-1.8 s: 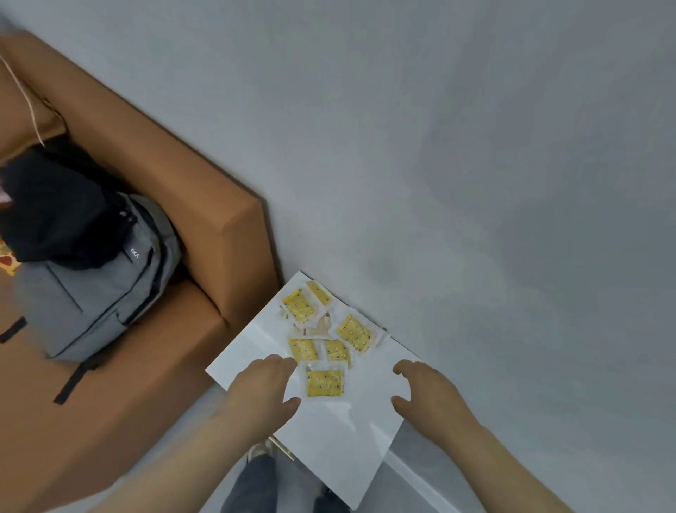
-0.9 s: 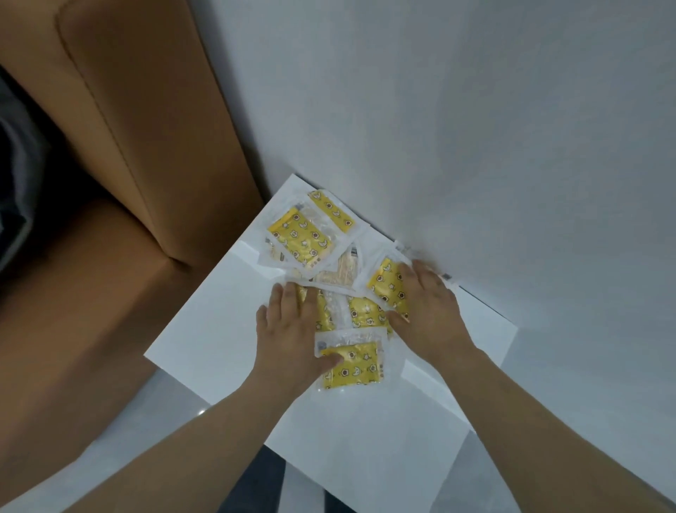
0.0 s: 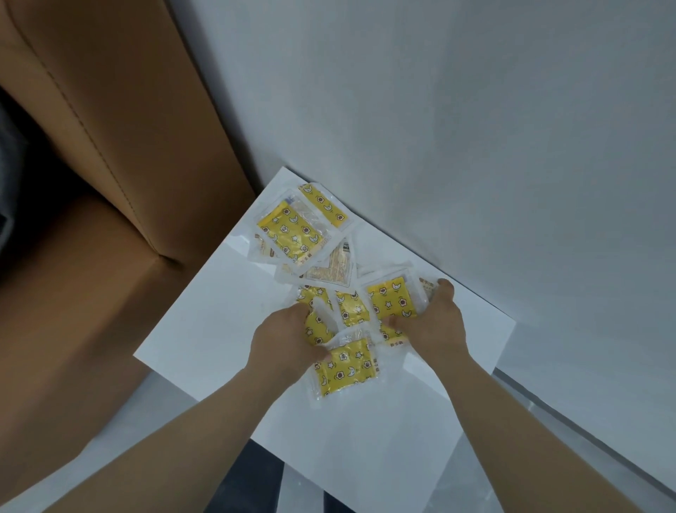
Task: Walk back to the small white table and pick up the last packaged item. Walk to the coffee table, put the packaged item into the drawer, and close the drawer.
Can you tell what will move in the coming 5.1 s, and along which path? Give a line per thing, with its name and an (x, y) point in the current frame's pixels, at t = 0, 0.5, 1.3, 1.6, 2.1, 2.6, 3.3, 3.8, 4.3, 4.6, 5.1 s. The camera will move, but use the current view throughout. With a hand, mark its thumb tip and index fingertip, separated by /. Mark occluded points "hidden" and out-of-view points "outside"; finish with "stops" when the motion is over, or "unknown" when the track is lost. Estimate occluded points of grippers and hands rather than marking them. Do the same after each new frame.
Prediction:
bunch of yellow patterned packets: (340, 347) (337, 339) (345, 344) (337, 351) (320, 379) hidden hidden hidden hidden hidden hidden
small stack of yellow patterned packets: (394, 303) (409, 312) (397, 316) (405, 321) (512, 418) hidden hidden hidden hidden hidden hidden
left hand: (332, 350)/(309, 325) (307, 338)/(311, 327) (343, 337)/(341, 320) (327, 341)/(328, 332) (305, 357)/(300, 347) unknown
right hand: (385, 317)/(430, 285) (411, 330)/(426, 303) (393, 331)/(411, 303) (405, 338)/(420, 310) (484, 424)/(532, 383) unknown

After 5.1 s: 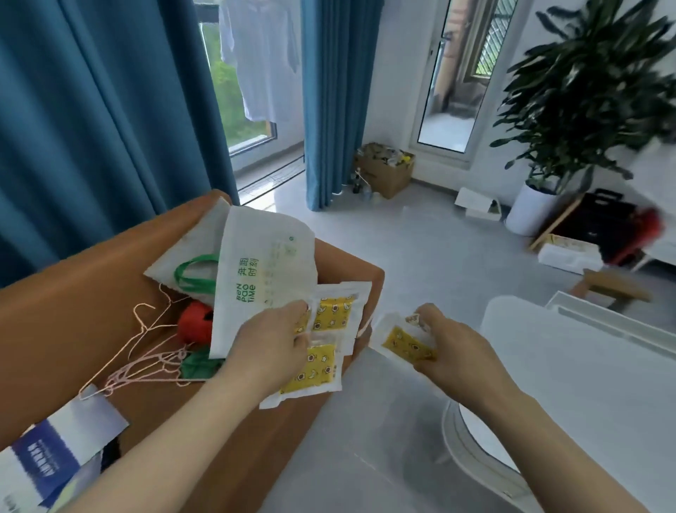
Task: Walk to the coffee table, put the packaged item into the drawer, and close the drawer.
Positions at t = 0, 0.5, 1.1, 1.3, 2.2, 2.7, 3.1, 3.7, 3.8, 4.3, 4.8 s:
bunch of yellow patterned packets: (321, 341) (405, 276) (434, 227) (437, 210) (511, 185) (532, 168) (567, 169) (618, 178) (628, 178) (666, 194) outside
small stack of yellow patterned packets: (406, 343) (462, 294) (474, 247) (472, 230) (533, 201) (546, 188) (575, 191) (620, 194) (626, 194) (653, 206) outside
left hand: (304, 326)/(304, 320) (393, 263)/(395, 263) (426, 219)/(426, 218) (429, 205)/(431, 204) (504, 180)/(504, 180) (527, 164)/(529, 162) (565, 167)/(569, 164) (621, 174)/(628, 177) (630, 175)/(637, 177) (674, 191)/outside outside
right hand: (416, 355)/(414, 323) (471, 307)/(473, 284) (475, 256)/(483, 243) (473, 240)/(482, 230) (530, 208)/(541, 201) (545, 193)/(554, 190) (573, 195)/(584, 194) (617, 197)/(630, 200) (623, 197)/(635, 199) (644, 207)/(657, 214) outside

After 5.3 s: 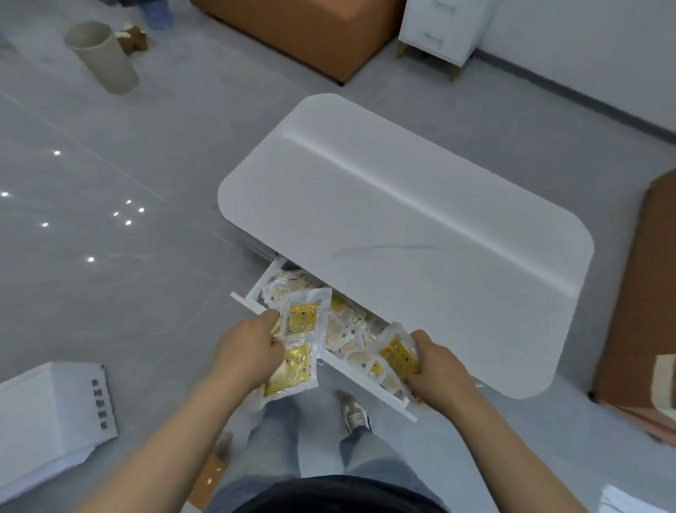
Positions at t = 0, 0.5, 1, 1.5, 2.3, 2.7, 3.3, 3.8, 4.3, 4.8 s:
bunch of yellow patterned packets: (296, 345) (281, 311) (296, 307) (300, 297) (299, 292) hidden hidden hidden hidden hidden
small stack of yellow patterned packets: (398, 355) (359, 331) (348, 330) (341, 327) (337, 317) hidden hidden hidden hidden hidden
left hand: (273, 335)/(275, 329) (272, 302)/(274, 298) (288, 301)/(288, 300) (293, 306)/(290, 298) (296, 302)/(296, 293) (346, 292)/(349, 281) (555, 210)/(590, 175) unknown
right hand: (406, 371)/(407, 340) (366, 345)/(370, 324) (353, 340)/(357, 326) (349, 338)/(349, 323) (344, 325)/(348, 316) (395, 324)/(398, 307) (658, 311)/outside unknown

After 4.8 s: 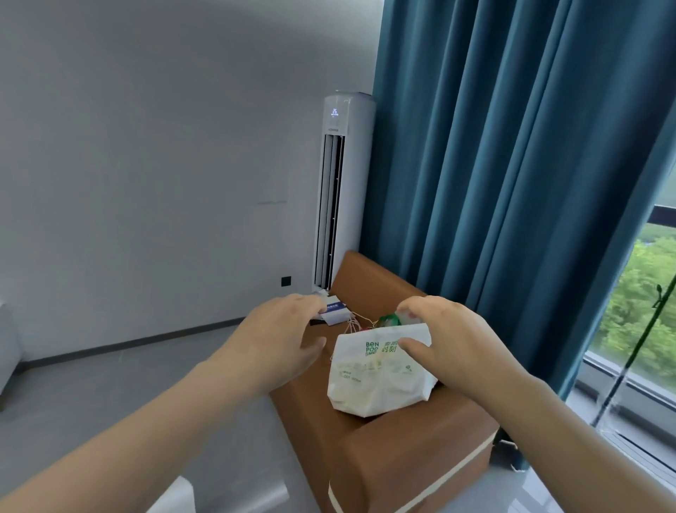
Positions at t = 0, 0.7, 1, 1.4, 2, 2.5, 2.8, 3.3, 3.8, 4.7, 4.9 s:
left hand: (329, 331)/(332, 305) (289, 259)/(283, 247) (231, 237)/(227, 228) (201, 223)/(196, 216) (119, 215)/(112, 210) (31, 208)/(25, 203) outside outside outside outside outside
right hand: (397, 332)/(391, 304) (320, 254)/(315, 243) (263, 232)/(257, 222) (228, 218)/(222, 210) (144, 209)/(137, 203) (64, 203)/(57, 199) (18, 200)/(10, 195) outside outside outside outside

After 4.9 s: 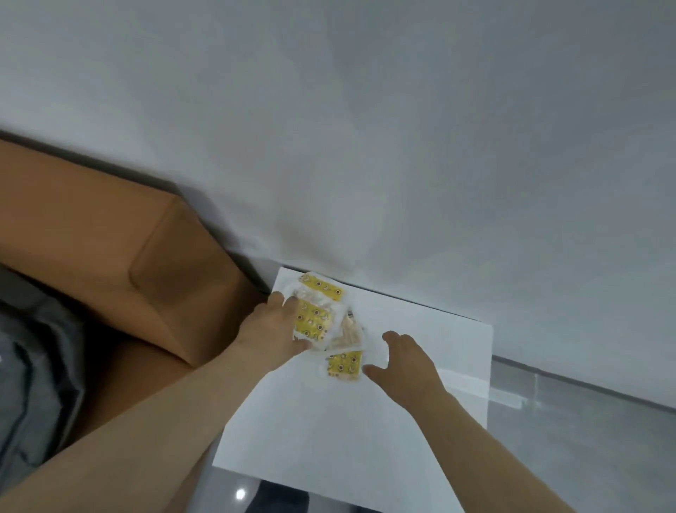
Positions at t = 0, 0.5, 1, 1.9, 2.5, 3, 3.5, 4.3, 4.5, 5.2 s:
bunch of yellow and white packets: (314, 313) (324, 317) (310, 323) (643, 297) hidden hidden hidden hidden hidden hidden
bunch of beige and yellow packets: (345, 350) (341, 353) (350, 343) outside hidden hidden hidden hidden hidden hidden
left hand: (312, 340)/(295, 298) (316, 336)/(315, 276) (309, 337)/(297, 311) outside unknown
right hand: (364, 362)/(383, 338) (329, 350)/(355, 315) (350, 349)/(361, 341) unknown

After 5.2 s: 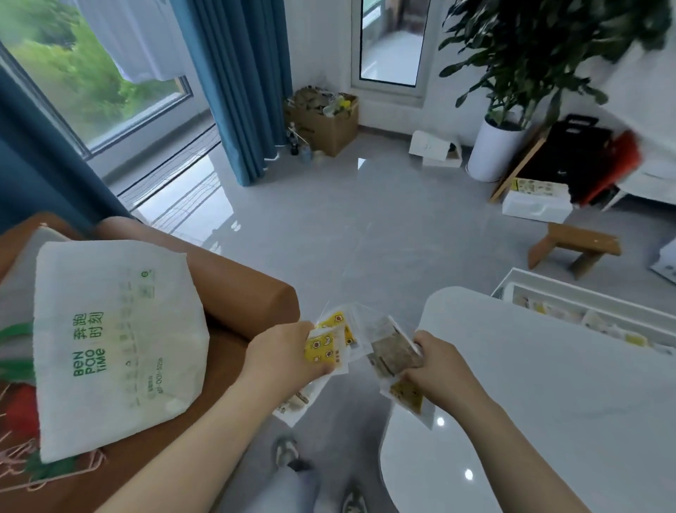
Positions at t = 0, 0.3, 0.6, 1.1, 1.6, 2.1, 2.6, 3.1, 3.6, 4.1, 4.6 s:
bunch of yellow and white packets: (324, 346) (343, 276) (346, 218) (412, 174) (475, 152) (520, 136) (589, 146) (644, 164) outside outside outside
bunch of beige and yellow packets: (397, 364) (400, 302) (391, 250) (442, 204) (493, 191) (520, 168) (577, 182) (615, 194) (630, 211) (642, 229) (640, 248)
left hand: (334, 357)/(313, 348) (350, 284)/(338, 271) (349, 226)/(340, 213) (411, 181)/(405, 171) (474, 156)/(471, 148) (516, 140)/(519, 132) (583, 149)/(590, 143) (637, 161)/(646, 165) outside outside outside
right hand: (406, 370)/(410, 361) (414, 306)/(415, 300) (406, 257)/(405, 247) (451, 207)/(453, 203) (501, 197)/(504, 194) (525, 174)/(532, 168) (581, 186)/(586, 187) (612, 194)/(616, 200) (625, 210)/(630, 218) (631, 225)/(639, 232) (631, 241)/(633, 247)

